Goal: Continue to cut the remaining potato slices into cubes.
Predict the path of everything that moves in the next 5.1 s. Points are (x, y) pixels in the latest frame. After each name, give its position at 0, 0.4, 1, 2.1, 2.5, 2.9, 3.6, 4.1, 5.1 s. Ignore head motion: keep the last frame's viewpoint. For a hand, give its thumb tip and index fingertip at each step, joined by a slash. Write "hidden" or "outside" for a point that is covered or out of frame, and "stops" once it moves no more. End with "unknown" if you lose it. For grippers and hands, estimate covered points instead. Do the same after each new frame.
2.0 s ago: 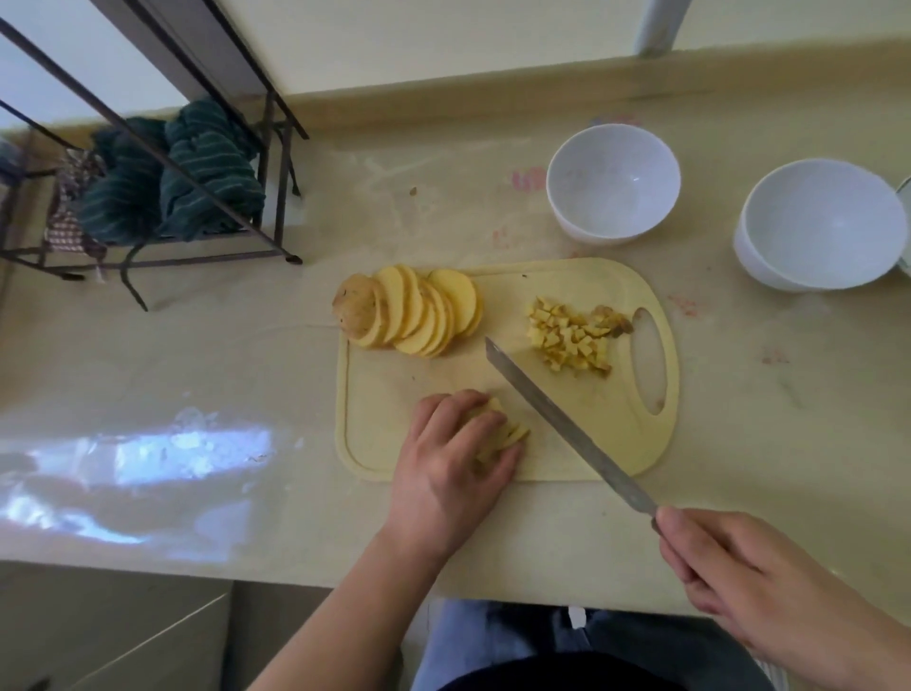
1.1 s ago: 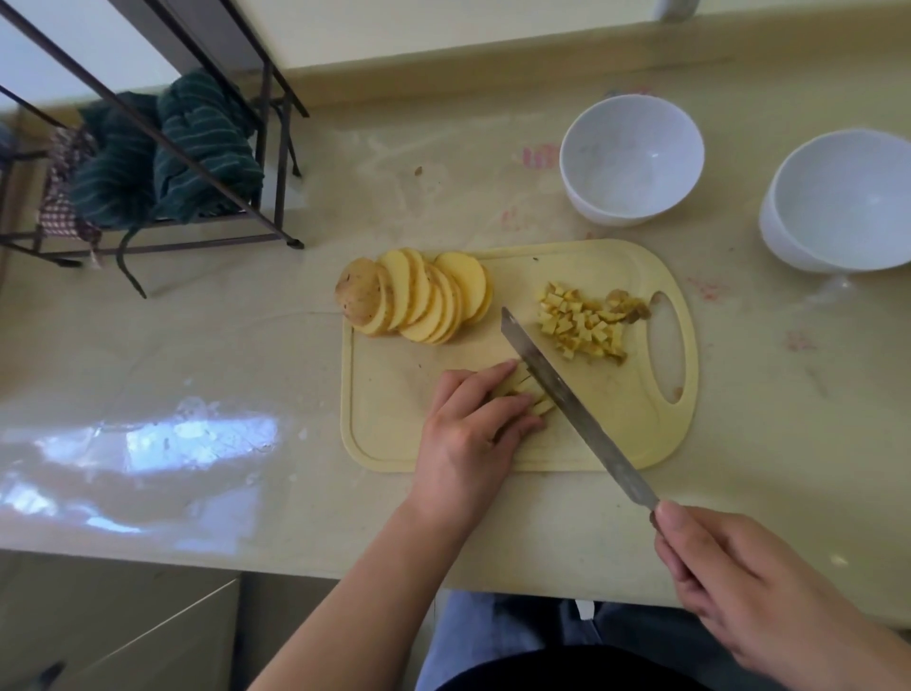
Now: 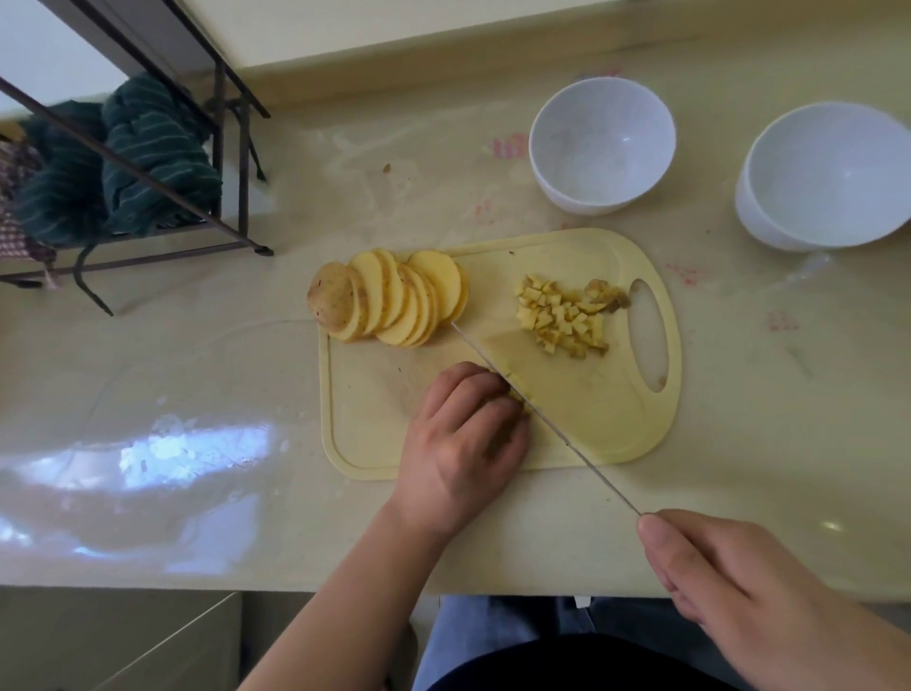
steel cleaver with wooden handle: (561, 435) (576, 453) (595, 383) (535, 424) (583, 379) (549, 444) (547, 448) (584, 392) (545, 464)
bunch of potato strips: (512, 396) (517, 390) (515, 403) (500, 386) (496, 393) (492, 400) (503, 401) (501, 403) (497, 408)
left hand: (512, 405)/(503, 397) (511, 403)/(506, 392) (512, 402)/(504, 398) (503, 406)/(500, 399) (503, 406)/(496, 405) (498, 415)/(491, 408) (493, 410)/(490, 406) (496, 411)/(489, 410) (483, 416)/(478, 411)
right hand: (652, 529)/(681, 564) (666, 513)/(697, 577) (672, 466)/(715, 527) (606, 492)/(656, 539) (658, 462)/(703, 516) (640, 538)/(682, 570) (628, 533)/(655, 560) (664, 482)/(711, 536) (629, 548)/(665, 579)

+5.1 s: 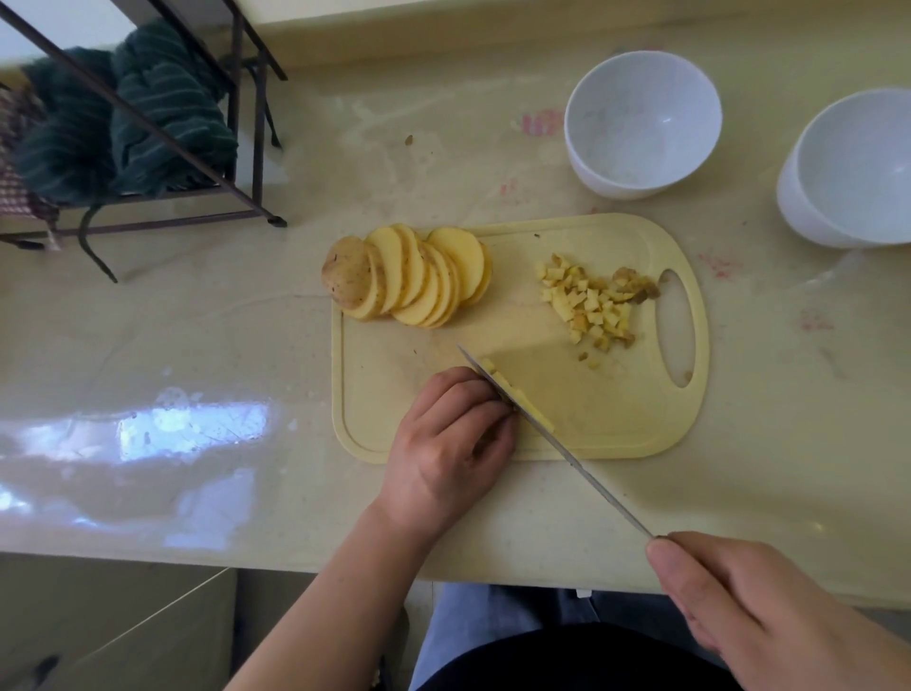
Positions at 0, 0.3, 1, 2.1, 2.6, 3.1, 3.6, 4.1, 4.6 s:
steel cleaver with wooden handle: (569, 456) (549, 429) (573, 440) (667, 343) (716, 395) (691, 398) (711, 408) (732, 402) (722, 407)
bunch of potato strips: (515, 396) (513, 393) (494, 402) hidden hidden hidden hidden hidden hidden
left hand: (500, 404)/(495, 398) (502, 403)/(496, 398) (496, 413)/(488, 413) (483, 422)/(485, 424) (611, 415)/(591, 434) (628, 319)/(604, 343) (512, 363)/(506, 368) (540, 314)/(524, 293) (488, 305)/(491, 251)
right hand: (666, 547)/(688, 579) (630, 512)/(682, 552) (669, 544)/(707, 597) (758, 401)/(810, 475) (828, 470)/(843, 450) (757, 461)/(776, 418) outside/(819, 439) outside/(825, 424) outside/(822, 453)

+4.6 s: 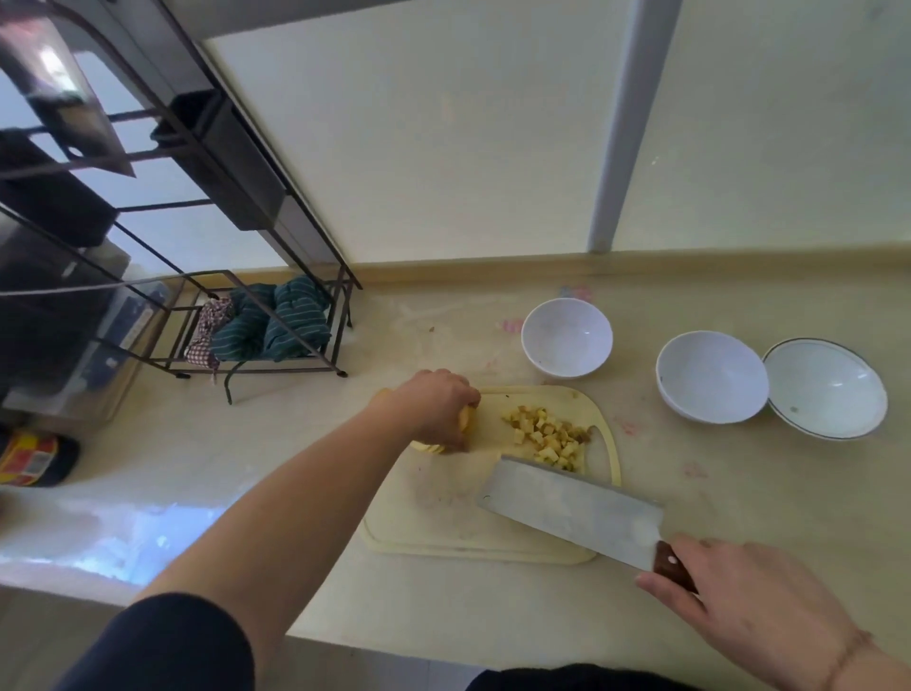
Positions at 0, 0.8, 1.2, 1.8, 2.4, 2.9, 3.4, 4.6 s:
steel cleaver with wooden handle: (587, 516) (629, 534) (533, 521) (544, 527) (553, 538) (541, 533) (518, 512) (517, 526)
small stack of potato slices: (464, 416) (465, 452) (470, 530) (487, 517) (489, 517) (487, 518) (489, 521) (492, 528)
left hand: (471, 440)/(477, 403) (466, 458)/(475, 446) (490, 557)/(467, 513) (503, 532)/(494, 519) stops
right hand: (701, 613)/(667, 558) (661, 604)/(708, 638) (581, 555)/(630, 599) (599, 570)/(650, 584) (594, 576)/(636, 579) (578, 553)/(626, 572) (571, 545)/(624, 574) (568, 550)/(618, 574)

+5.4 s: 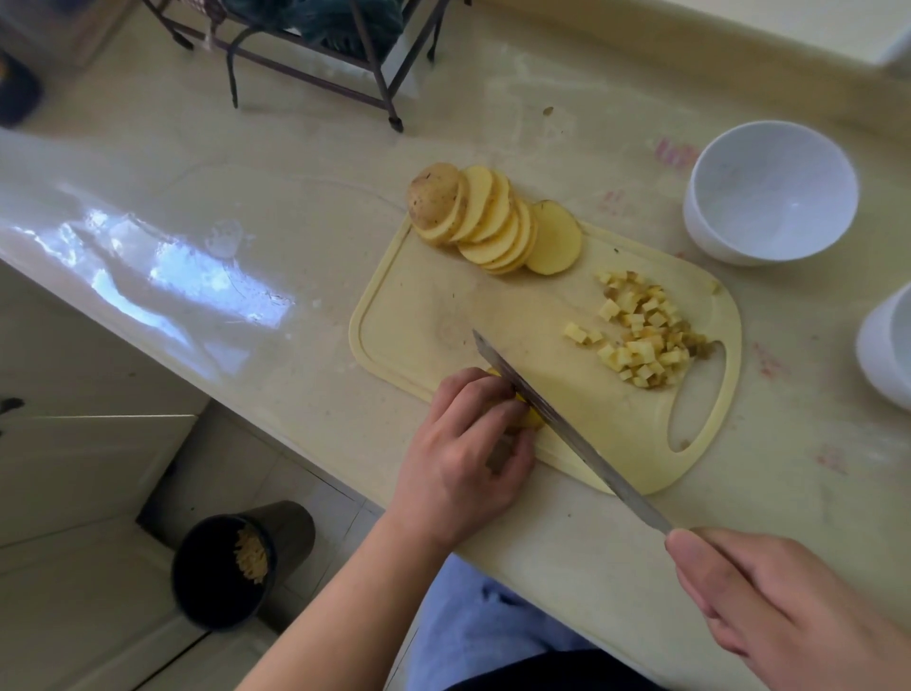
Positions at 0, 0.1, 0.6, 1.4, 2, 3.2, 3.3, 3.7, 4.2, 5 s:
steel cleaver with wooden handle: (584, 447) (592, 456) (540, 404) (565, 447) (523, 398) (530, 428) (531, 423) (550, 405) (554, 425) (526, 395)
small stack of potato slices: (517, 406) (517, 406) (517, 408) (516, 412) (514, 415) (513, 420) (513, 419) (509, 400) (512, 395) (511, 388)
left hand: (518, 416)/(512, 403) (519, 416)/(513, 403) (518, 412)/(514, 401) (508, 417)/(508, 407) (507, 418)/(509, 411) (489, 422)/(504, 411) (489, 422)/(502, 412) (499, 404)/(502, 399) stops
right hand: (684, 549)/(711, 578) (693, 563)/(718, 589) (612, 482)/(656, 533) (656, 549)/(687, 569) (600, 476)/(645, 527) (600, 504)/(650, 544) (605, 500)/(662, 545) (635, 494)/(687, 546) (643, 513)/(685, 546) (604, 471)/(658, 514)

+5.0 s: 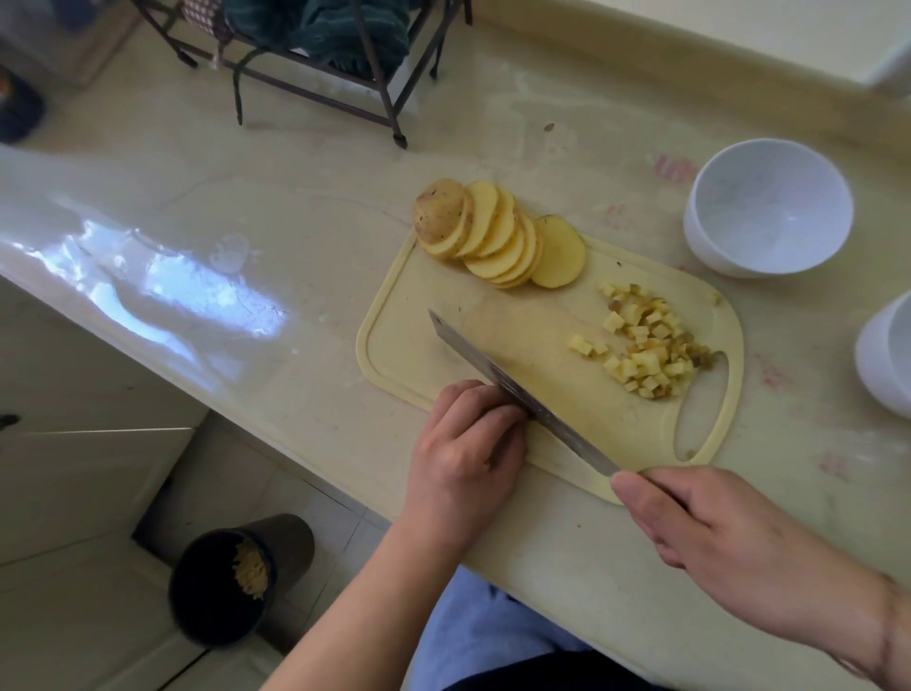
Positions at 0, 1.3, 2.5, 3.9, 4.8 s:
steel cleaver with wooden handle: (537, 409) (499, 481) (702, 542) (701, 514) (597, 437)
small stack of potato slices: (518, 400) (483, 419) (519, 379) stops
left hand: (503, 412)/(511, 407) (473, 432)/(505, 392) (508, 377)/(514, 361) (492, 399)/(520, 409) (527, 408)/(509, 344)
right hand: (618, 485)/(669, 525) (545, 620)/(573, 513) outside (775, 675)/outside (620, 549)/(632, 617)

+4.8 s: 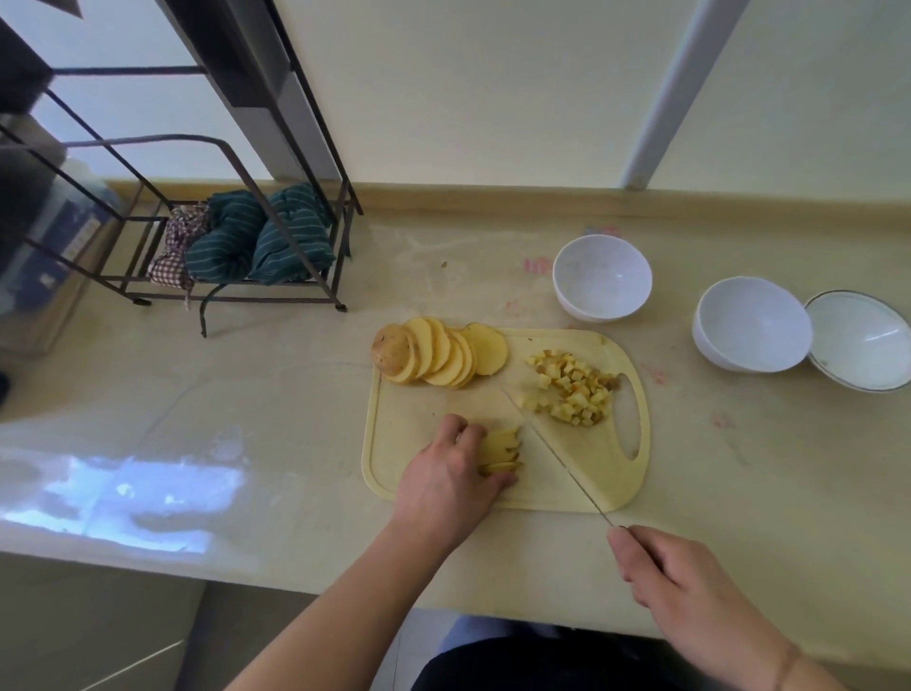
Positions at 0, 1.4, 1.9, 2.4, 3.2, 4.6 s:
steel cleaver with wooden handle: (567, 467) (546, 470) (552, 489) (568, 502) (559, 469) (546, 512)
left hand: (512, 468)/(479, 425) (514, 474)/(482, 432) (507, 460)/(503, 450) stops
right hand: (612, 537)/(644, 585) (595, 527)/(607, 591) (603, 542)/(607, 579) (636, 524)/(626, 585) (614, 530)/(623, 582) (588, 540)/(607, 581)

